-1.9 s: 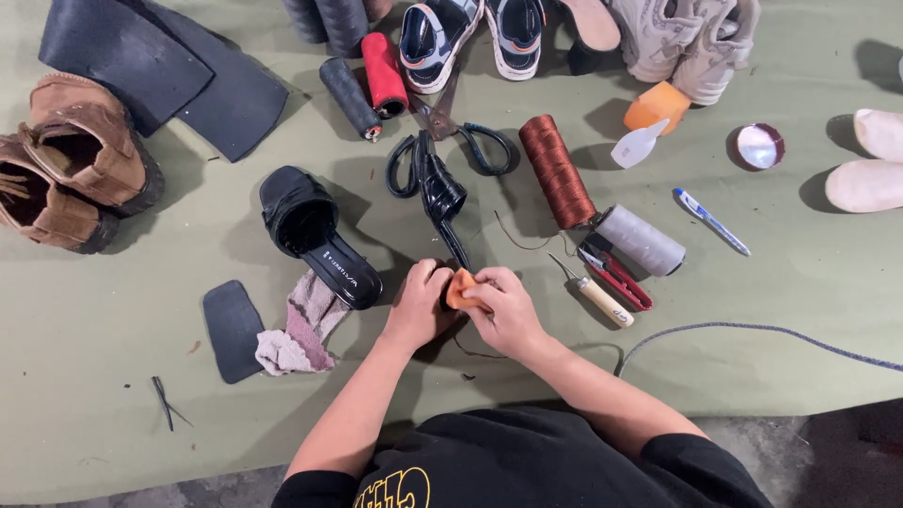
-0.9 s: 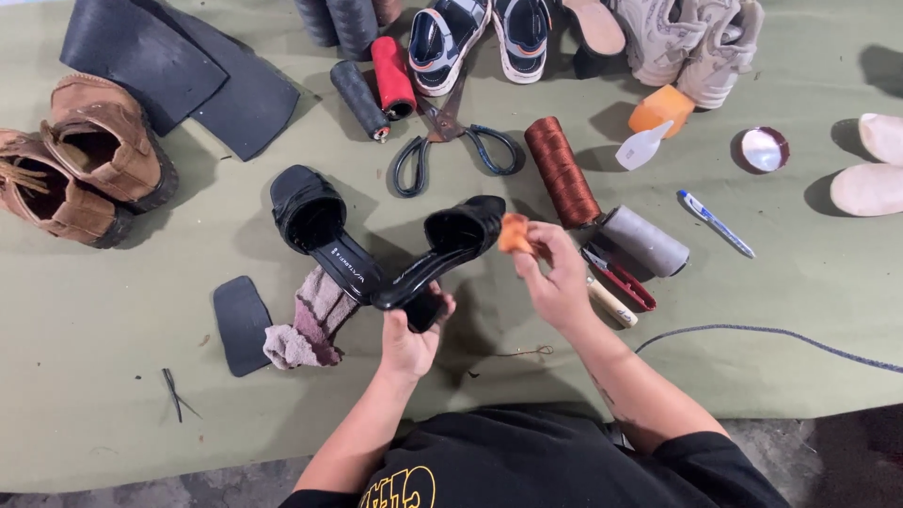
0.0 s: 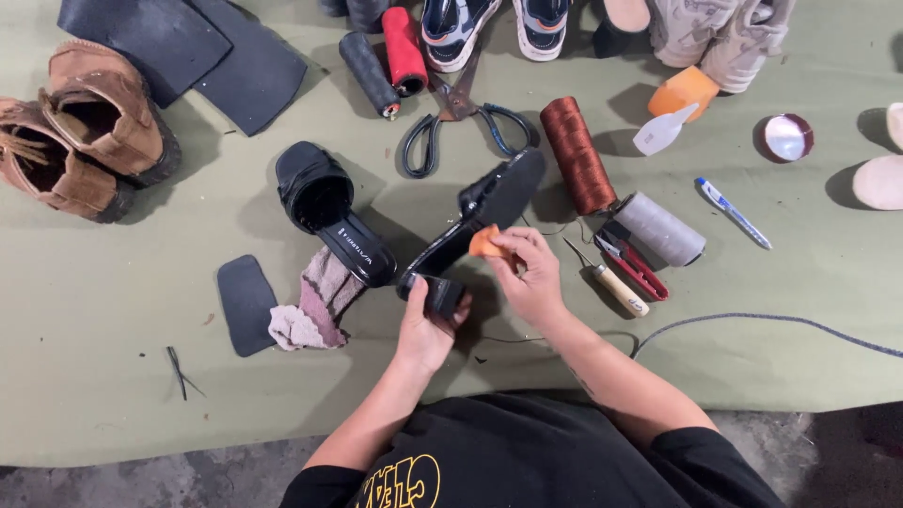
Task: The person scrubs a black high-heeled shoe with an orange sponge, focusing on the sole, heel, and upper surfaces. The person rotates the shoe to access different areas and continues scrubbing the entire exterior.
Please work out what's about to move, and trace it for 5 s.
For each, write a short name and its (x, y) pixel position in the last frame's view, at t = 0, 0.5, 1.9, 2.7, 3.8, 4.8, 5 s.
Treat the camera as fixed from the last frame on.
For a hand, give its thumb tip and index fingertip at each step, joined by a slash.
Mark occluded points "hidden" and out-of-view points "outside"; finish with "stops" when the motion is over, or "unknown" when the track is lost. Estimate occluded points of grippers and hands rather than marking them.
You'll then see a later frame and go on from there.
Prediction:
black high-heeled mule shoe: (468, 229) (461, 220) (459, 217) (460, 223) (465, 225) (462, 205) (472, 208)
small orange scrubbing sponge: (487, 243) (476, 218) (474, 205) (479, 201) (466, 215) (483, 236) (484, 250)
left hand: (421, 275)/(442, 283) (419, 266)/(458, 287) (396, 274)/(449, 290) (399, 273)/(452, 289) (414, 272)/(461, 284) (459, 268)/(440, 239) (448, 263)/(441, 238)
right hand: (493, 255)/(494, 242) (482, 228)/(474, 224) (475, 215)/(469, 206) (476, 216)/(476, 207) (483, 227)/(461, 226) (498, 244)/(494, 235) (474, 265)/(480, 256)

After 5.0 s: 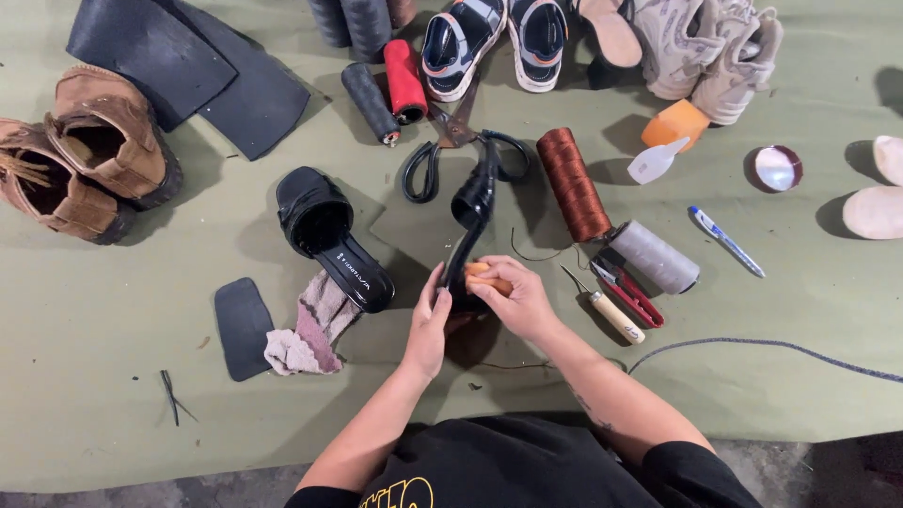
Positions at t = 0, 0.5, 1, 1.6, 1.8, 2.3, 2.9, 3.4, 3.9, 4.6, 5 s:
black high-heeled mule shoe: (470, 233) (452, 226) (446, 230) (465, 276) (468, 296) (466, 289) (464, 294) (468, 288) (472, 283) (488, 267) (488, 264)
small orange scrubbing sponge: (481, 275) (482, 292) (481, 269) (523, 229) (503, 219) (484, 267) (503, 216) (536, 233) (509, 254) (443, 309) (462, 267)
left hand: (445, 287)/(438, 262) (455, 274)/(457, 272) (455, 276)/(455, 271) (447, 322)/(447, 286) (447, 339)/(453, 303) (445, 333)/(452, 303) (444, 345)/(440, 304) (451, 351)/(434, 310) (461, 343)/(420, 306) (469, 349)/(445, 295) (473, 348)/(445, 295)
right hand: (472, 290)/(477, 281) (489, 301)/(486, 302) (474, 274)/(476, 279) (526, 234)/(525, 234) (498, 224)/(500, 217) (479, 275)/(479, 279) (512, 206)/(509, 215) (532, 232)/(539, 230) (512, 255)/(516, 257) (438, 319)/(445, 321) (460, 276)/(463, 276)

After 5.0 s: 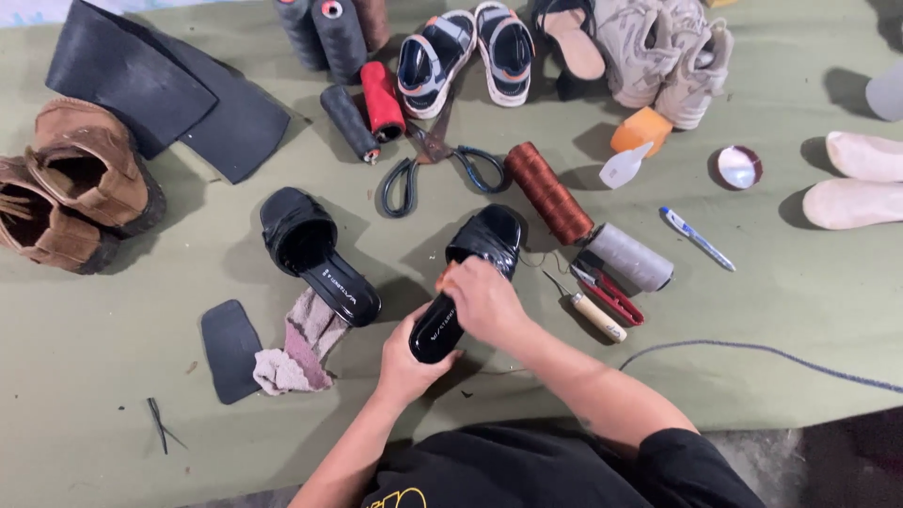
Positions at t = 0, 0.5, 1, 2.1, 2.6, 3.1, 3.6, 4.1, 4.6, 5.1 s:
small orange scrubbing sponge: (446, 278) (444, 273) (413, 341) (455, 307) (467, 280) (454, 282) (463, 309) (465, 306) (465, 287) (463, 286)
left hand: (461, 358)/(431, 306) (461, 355)/(431, 305) (444, 352)/(426, 311) (464, 356)/(433, 308) (465, 354)/(431, 307) (460, 357)/(431, 312) (442, 330)/(451, 324) (447, 325)/(457, 316) (447, 324)/(453, 314) (444, 325)/(448, 306)
right hand: (445, 287)/(448, 287) (441, 287)/(444, 271) (413, 362)/(412, 356) (462, 323)/(452, 309) (473, 287)/(466, 278) (461, 292)/(448, 292) (475, 312)/(463, 309) (466, 316)/(457, 312) (467, 296)/(460, 289) (471, 291)/(465, 280)

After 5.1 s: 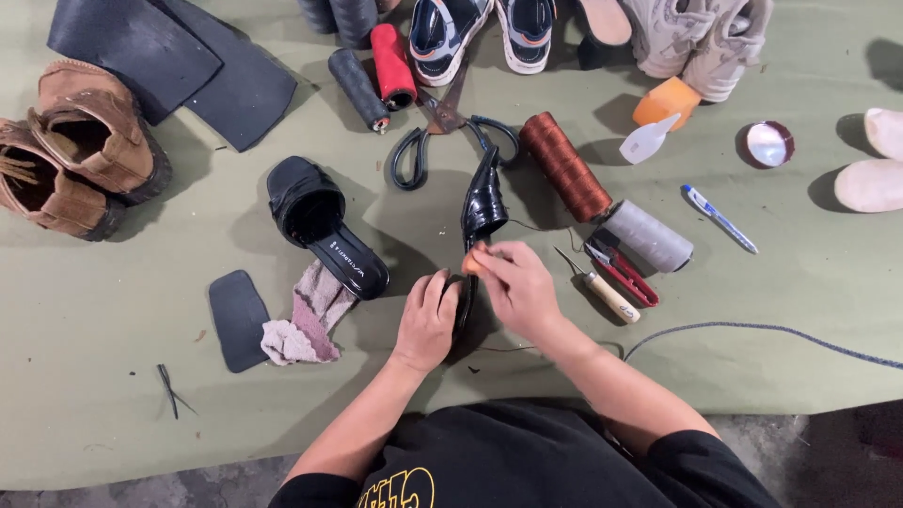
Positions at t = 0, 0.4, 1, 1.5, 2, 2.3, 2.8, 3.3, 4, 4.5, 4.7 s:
black high-heeled mule shoe: (477, 237) (474, 232) (475, 233) (474, 231) (466, 305) (461, 307) (469, 266) (479, 238) (474, 248) (479, 256) (459, 251)
small orange scrubbing sponge: (474, 261) (473, 245) (474, 280) (470, 282) (481, 306) (486, 305) (499, 294) (500, 259) (495, 247) (494, 216) (467, 268)
left hand: (453, 301)/(457, 281) (448, 300)/(459, 281) (449, 297)/(456, 281) (456, 310)/(462, 270) (483, 349)/(485, 294) (490, 352)/(492, 285) (477, 290)/(467, 230) (473, 196)/(472, 180) (447, 193)/(470, 186) (449, 193)/(474, 199) (439, 184)/(458, 193)
right hand: (482, 267)/(476, 254) (473, 246)/(471, 235) (467, 283)/(466, 272) (455, 309)/(455, 298) (473, 330)/(472, 328) (488, 340)/(480, 329) (505, 310)/(495, 313) (495, 269)/(491, 269) (503, 263)/(507, 245) (494, 233)/(501, 219) (464, 277)/(468, 282)

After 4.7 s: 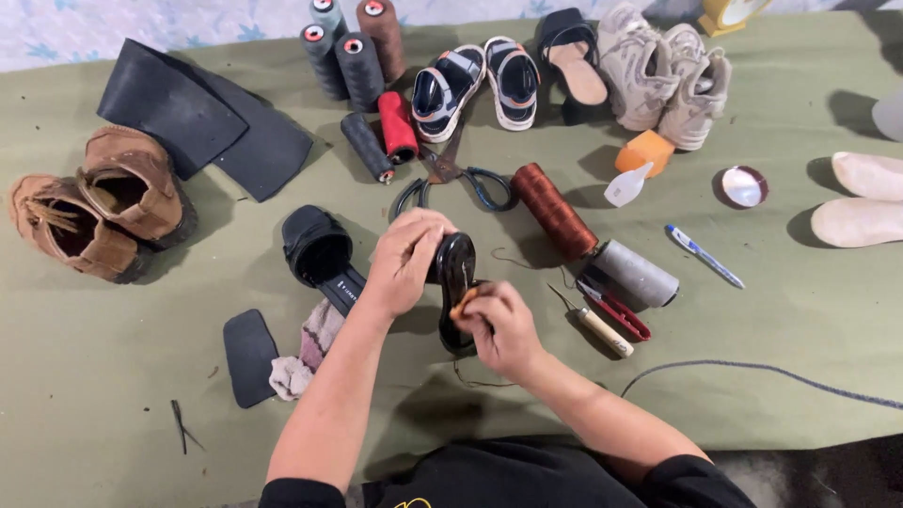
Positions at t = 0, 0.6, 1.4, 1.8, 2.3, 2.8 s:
black high-heeled mule shoe: (456, 286) (450, 289) (475, 307) (454, 295) (485, 293) (455, 317)
small orange scrubbing sponge: (464, 303) (456, 323) (501, 273) (479, 314) (543, 261) (477, 307)
left hand: (437, 227)/(454, 234) (417, 240)/(449, 243) (450, 275)/(458, 269) (447, 293)/(410, 243) (508, 338)/(459, 247) (470, 404)/(420, 267)
right hand: (462, 312)/(465, 316) (455, 322)/(461, 320) (506, 282)/(489, 306) (484, 324)/(472, 305) (568, 260)/(551, 227) (469, 328)/(466, 312)

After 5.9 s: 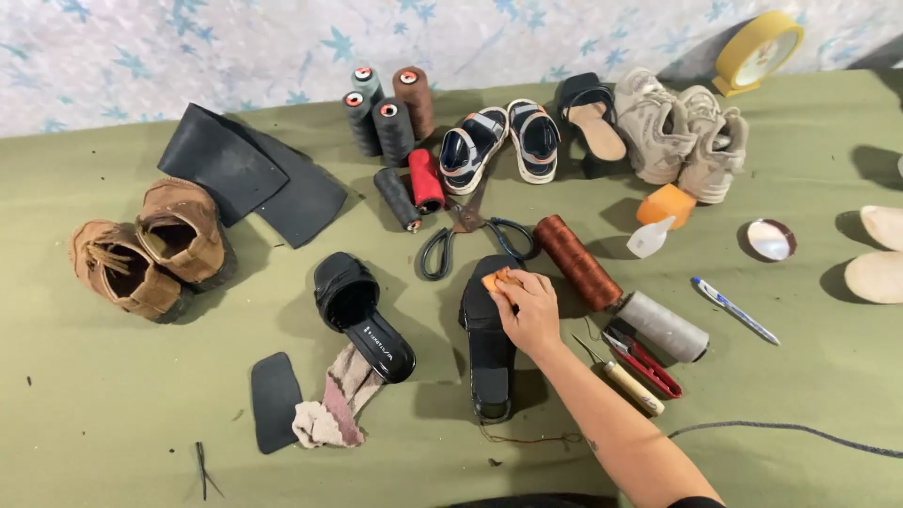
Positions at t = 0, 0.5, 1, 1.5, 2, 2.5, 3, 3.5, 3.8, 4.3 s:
small orange scrubbing sponge: (497, 281) (491, 288) (504, 311) (496, 299) (502, 286) (508, 363) (510, 368) (511, 265) (496, 319) (516, 281)
right hand: (493, 293)/(498, 284) (498, 293)/(490, 295) (507, 319)/(500, 321) (505, 306)/(501, 304) (505, 294)/(501, 288) (518, 369)/(514, 374) (519, 381)/(516, 382) (512, 272)/(514, 267) (501, 325)/(500, 322) (519, 290)/(517, 288)

